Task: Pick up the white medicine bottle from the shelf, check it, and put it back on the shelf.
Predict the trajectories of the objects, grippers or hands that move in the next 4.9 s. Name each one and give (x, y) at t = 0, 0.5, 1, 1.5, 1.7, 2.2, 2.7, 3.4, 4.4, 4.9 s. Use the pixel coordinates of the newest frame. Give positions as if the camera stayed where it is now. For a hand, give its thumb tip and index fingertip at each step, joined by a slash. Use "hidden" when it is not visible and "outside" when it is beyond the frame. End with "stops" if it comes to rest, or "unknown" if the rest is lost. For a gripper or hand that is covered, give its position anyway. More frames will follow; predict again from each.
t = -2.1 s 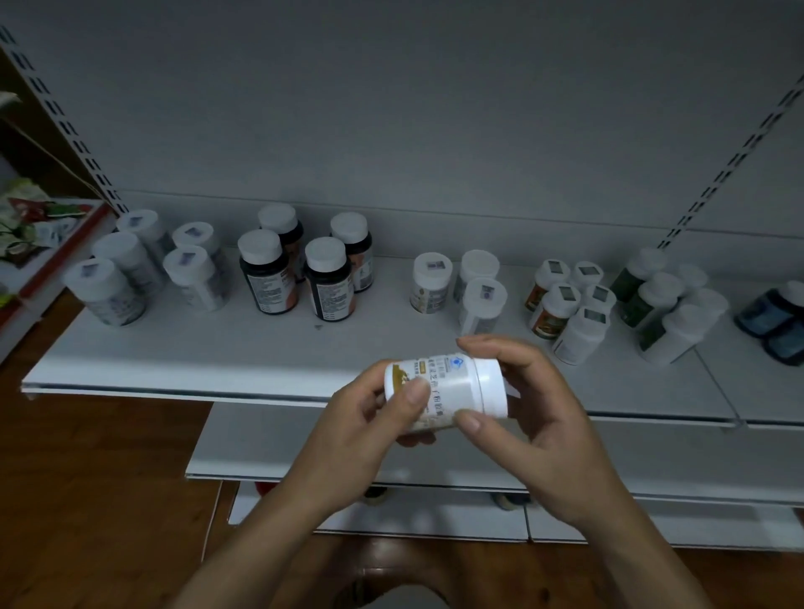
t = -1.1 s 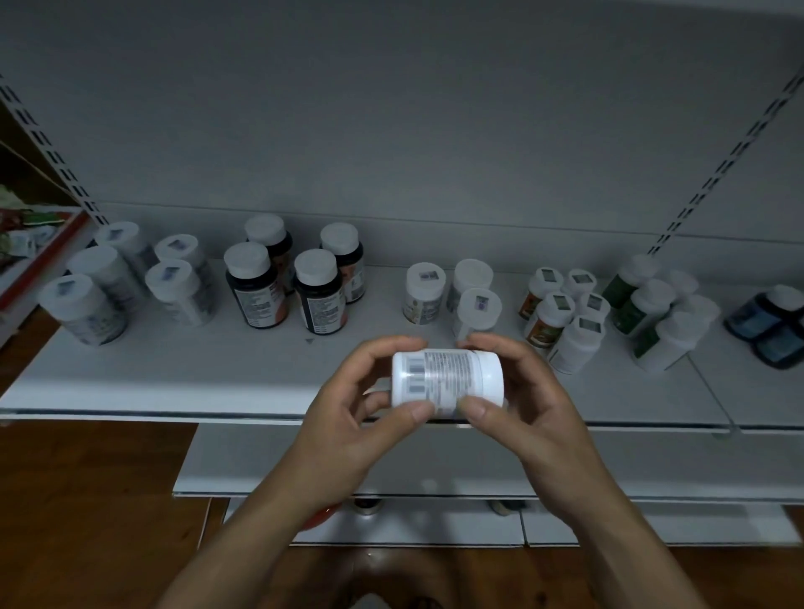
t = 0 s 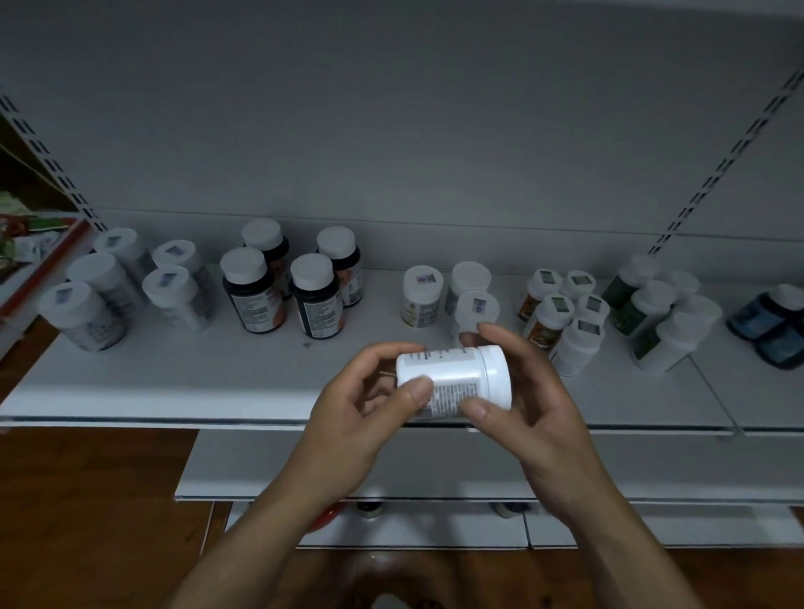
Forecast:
white medicine bottle with gold label and stickered cap: (454, 382) (460, 380) (446, 383) (405, 369) (405, 374) (416, 303) stops
white medicine bottle with gold label and stickered cap: (475, 316) (475, 316) (475, 316) (475, 316) (474, 317) (489, 361) (451, 376) (437, 380) (437, 384) (457, 387)
left hand: (425, 391)/(425, 354) (415, 352)/(436, 377) (460, 423)/(443, 340) (425, 394)/(410, 348) (426, 396)/(409, 352) (432, 322)/(414, 286) (455, 421)/(436, 349) (426, 422)/(396, 344) (433, 425)/(418, 354) (434, 418)/(426, 340)
right hand: (460, 402)/(475, 331) (467, 385)/(472, 337) (436, 388)/(461, 337) (471, 340)/(504, 311) (450, 333)/(489, 303) (467, 383)/(496, 344) (424, 411)/(450, 351) (474, 370)/(456, 339) (480, 391)/(475, 338) (483, 396)/(475, 351)

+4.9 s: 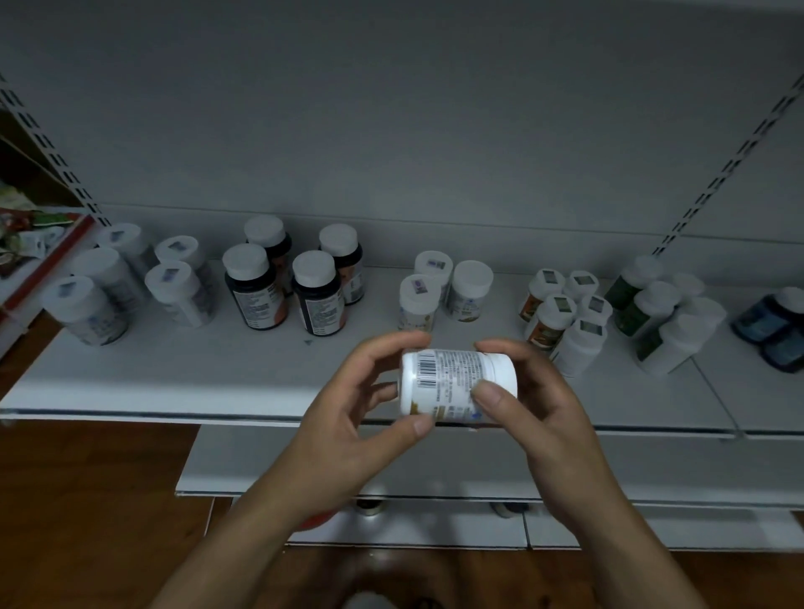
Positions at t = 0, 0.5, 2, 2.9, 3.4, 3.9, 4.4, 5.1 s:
white medicine bottle with gold label and stickered cap: (457, 385) (462, 387) (472, 366) (421, 371) (451, 364) (477, 299) stops
white medicine bottle with gold label and plain cap: (470, 290) (470, 290) (470, 290) (470, 287) (529, 349) (569, 402) (524, 411) (450, 420)
left hand: (434, 416)/(427, 338) (438, 407)/(432, 352) (451, 373)/(453, 360) (435, 411)/(414, 358) (466, 396)/(440, 354) (486, 329)/(462, 300) (532, 454)/(517, 383) (449, 455)/(420, 370)
right hand: (483, 395)/(476, 350) (479, 405)/(483, 344) (484, 386)/(487, 328) (455, 294)/(493, 269) (511, 366)/(550, 319) (547, 427)/(579, 371) (507, 448)/(534, 380) (486, 416)/(458, 385)

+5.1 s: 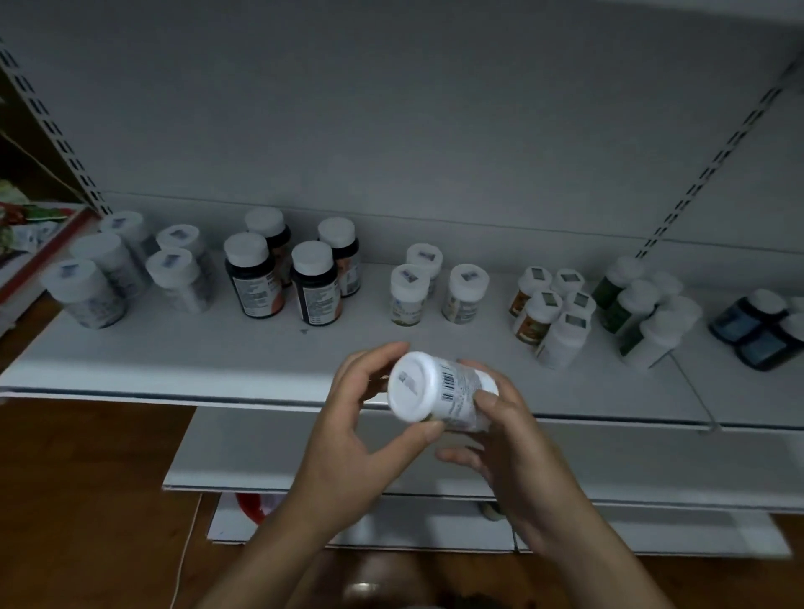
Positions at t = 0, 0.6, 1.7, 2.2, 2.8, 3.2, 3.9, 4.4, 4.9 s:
white medicine bottle with gold label and plain cap: (440, 392) (541, 397) (519, 375) (518, 365) (518, 374) (524, 368) (524, 356) (483, 358) (458, 303)
left hand: (438, 422)/(413, 343) (567, 451)/(556, 327) (501, 408)/(479, 337) (497, 385)/(484, 336) (506, 401)/(491, 338) (503, 392)/(490, 338) (482, 347)/(500, 346) (502, 381)/(481, 337) (472, 322)/(450, 291)
right hand: (473, 389)/(448, 363) (521, 358)/(497, 374) (539, 383)/(526, 345) (529, 384)/(530, 328) (533, 379)/(530, 337) (547, 379)/(533, 328) (533, 368)/(533, 322) (569, 349)/(584, 333) (556, 343)/(575, 331)

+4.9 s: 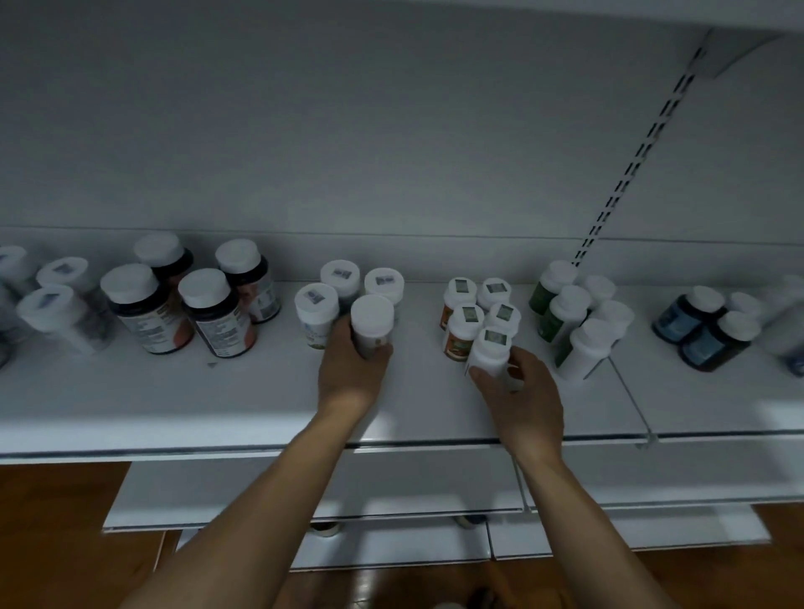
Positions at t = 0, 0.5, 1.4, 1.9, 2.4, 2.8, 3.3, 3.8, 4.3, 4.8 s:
white medicine bottle with orange label: (489, 354) (452, 399) (504, 465) (574, 488) (575, 495) (572, 492) (561, 468) (573, 470) (629, 473) (770, 524)
left hand: (390, 345)/(367, 312) (435, 450)/(414, 379) (489, 480)/(456, 399) (582, 503)/(541, 395) (509, 496)/(499, 422) (513, 496)/(495, 417) (501, 458)/(487, 412) (520, 485)/(496, 408) (559, 459)/(539, 430) (653, 494)/(649, 489)
right hand: (476, 363)/(500, 347) (437, 416)/(464, 381) (522, 439)/(486, 414) (528, 425)/(491, 449) (552, 490)/(552, 405) (565, 457)/(528, 414) (563, 453)/(533, 401) (570, 423)/(549, 397) (607, 435)/(584, 402) (691, 513)/(674, 449)

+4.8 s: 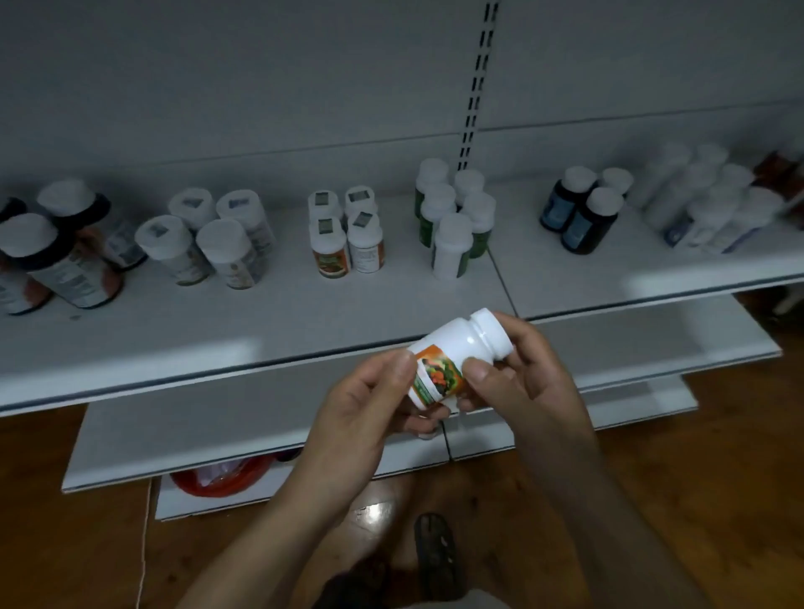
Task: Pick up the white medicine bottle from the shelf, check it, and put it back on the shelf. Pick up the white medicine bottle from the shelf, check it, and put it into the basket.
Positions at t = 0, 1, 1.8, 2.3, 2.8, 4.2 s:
white medicine bottle with orange label: (455, 358) outside outside outside outside hidden
left hand: (419, 359)/(441, 358) outside outside outside outside outside
right hand: (463, 371)/(469, 319) outside outside outside outside outside/(769, 437)

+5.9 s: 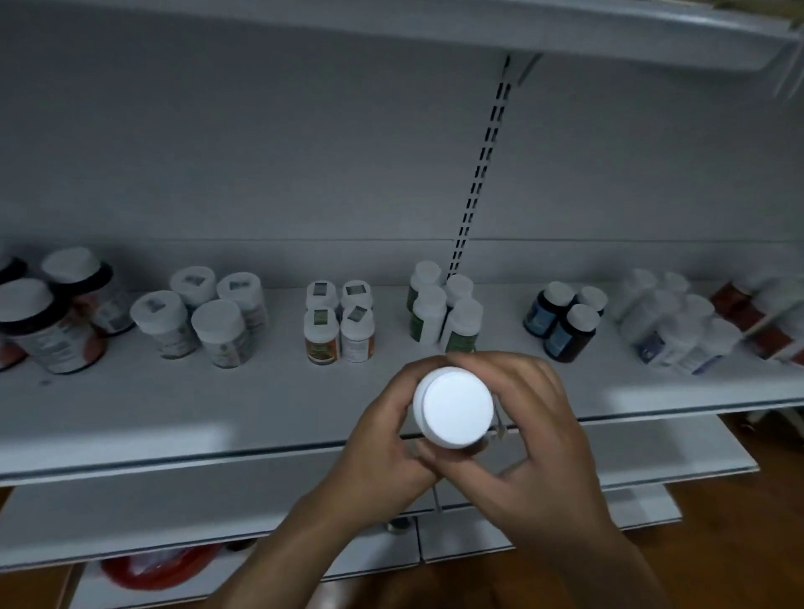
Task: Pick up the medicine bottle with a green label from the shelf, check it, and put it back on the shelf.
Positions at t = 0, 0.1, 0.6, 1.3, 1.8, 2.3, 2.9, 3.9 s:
white medicine bottle with green label: (452, 408) (471, 398) (511, 409) (530, 398) (503, 399) (507, 392) (499, 396) (450, 393)
left hand: (482, 440)/(466, 364) (487, 440)/(475, 365) (537, 454)/(508, 359) (478, 428)/(482, 374) (471, 425)/(456, 357) (477, 420)/(459, 369) (465, 411)/(458, 372) (454, 424)/(442, 370)
right hand: (419, 444)/(442, 356) (439, 442)/(465, 352) (463, 401)/(445, 393) (546, 379)/(523, 367) (496, 405)/(489, 369) (515, 390)/(500, 357) (510, 392)/(496, 358) (455, 348)/(456, 333)

